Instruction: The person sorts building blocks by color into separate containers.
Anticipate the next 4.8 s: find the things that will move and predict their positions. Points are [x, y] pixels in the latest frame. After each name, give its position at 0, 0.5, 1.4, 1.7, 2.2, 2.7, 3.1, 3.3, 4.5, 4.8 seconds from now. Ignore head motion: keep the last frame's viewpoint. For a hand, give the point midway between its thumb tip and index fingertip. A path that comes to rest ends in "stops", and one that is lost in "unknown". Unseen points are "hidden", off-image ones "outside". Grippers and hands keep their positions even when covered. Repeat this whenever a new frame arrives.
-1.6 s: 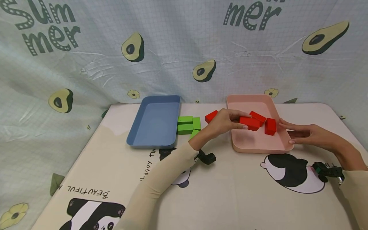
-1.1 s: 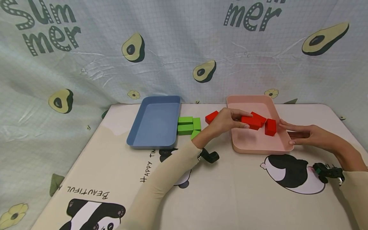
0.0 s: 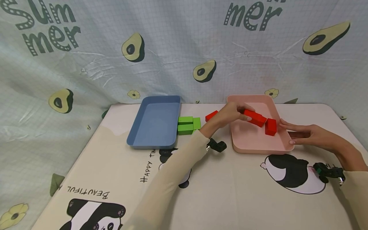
red block: [252, 117] [252, 119] [257, 123] [258, 124] [261, 126] [262, 126] [257, 130] stops
left hand: [251, 115] [251, 117] [255, 121] [256, 121] [259, 123] [260, 124] [260, 124] [259, 121] [213, 113] [212, 115]

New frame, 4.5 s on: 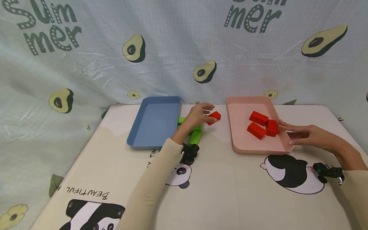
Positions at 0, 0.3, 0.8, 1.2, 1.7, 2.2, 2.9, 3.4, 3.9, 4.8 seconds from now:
red block: [214, 118] [214, 118] [220, 123] [220, 122] [221, 120] [225, 118] [233, 118] [237, 117] [238, 116] [244, 114]
left hand: [213, 114] [212, 116] [216, 121] [218, 122] [219, 120] [223, 119] [231, 118] [235, 117] [237, 115] [242, 113]

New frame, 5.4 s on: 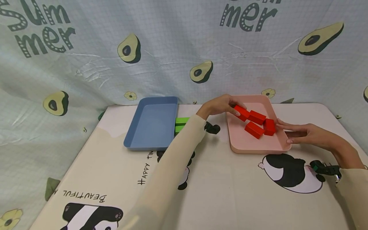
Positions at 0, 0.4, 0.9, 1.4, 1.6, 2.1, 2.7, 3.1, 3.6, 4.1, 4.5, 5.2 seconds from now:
left hand: [240, 112] [241, 112] [242, 112] [241, 112] [242, 112] [243, 112] [245, 108] [242, 108] [239, 109] [232, 113] [224, 118] [209, 122]

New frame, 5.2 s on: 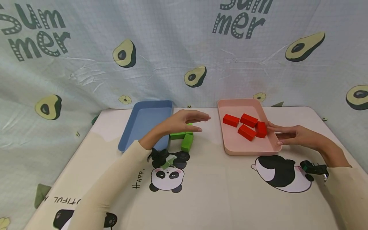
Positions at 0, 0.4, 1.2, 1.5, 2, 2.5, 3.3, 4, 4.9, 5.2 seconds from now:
green block: [187, 142] [187, 142] [187, 142] [187, 142] [187, 142] [187, 142] [184, 148] [184, 150] [180, 148] [178, 146]
left hand: [203, 125] [190, 125] [164, 122] [154, 123] [138, 124] [125, 127] [124, 134] stops
right hand: [269, 135] [269, 135] [262, 131] [249, 135] [217, 139] [198, 139] [184, 147] [182, 151] [177, 148] [176, 146]

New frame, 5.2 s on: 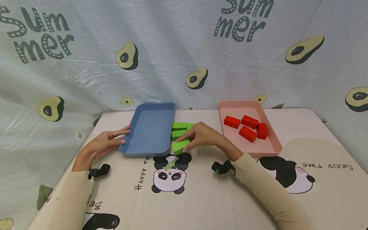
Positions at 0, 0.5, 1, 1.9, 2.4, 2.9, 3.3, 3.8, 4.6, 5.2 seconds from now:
green block: [181, 147] [176, 144] [173, 143] [166, 137] [159, 136] [153, 137] [149, 136] [146, 137] [143, 134] [140, 138]
right hand: [178, 147] [174, 144] [170, 143] [163, 138] [156, 137] [151, 137] [146, 137] [143, 137] [139, 133] [137, 137]

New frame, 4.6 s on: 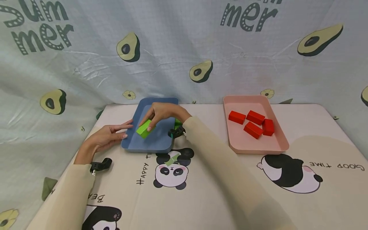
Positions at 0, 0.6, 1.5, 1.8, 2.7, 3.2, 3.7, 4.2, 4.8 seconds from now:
green block: [145, 129] [142, 132] [146, 137] stops
green block: [195, 127] [195, 127] [195, 127] [195, 127] [196, 126] [198, 131] [200, 133] [200, 133] [205, 129]
right hand: [141, 128] [139, 132] [144, 127] [156, 124] [191, 122] [194, 129] stops

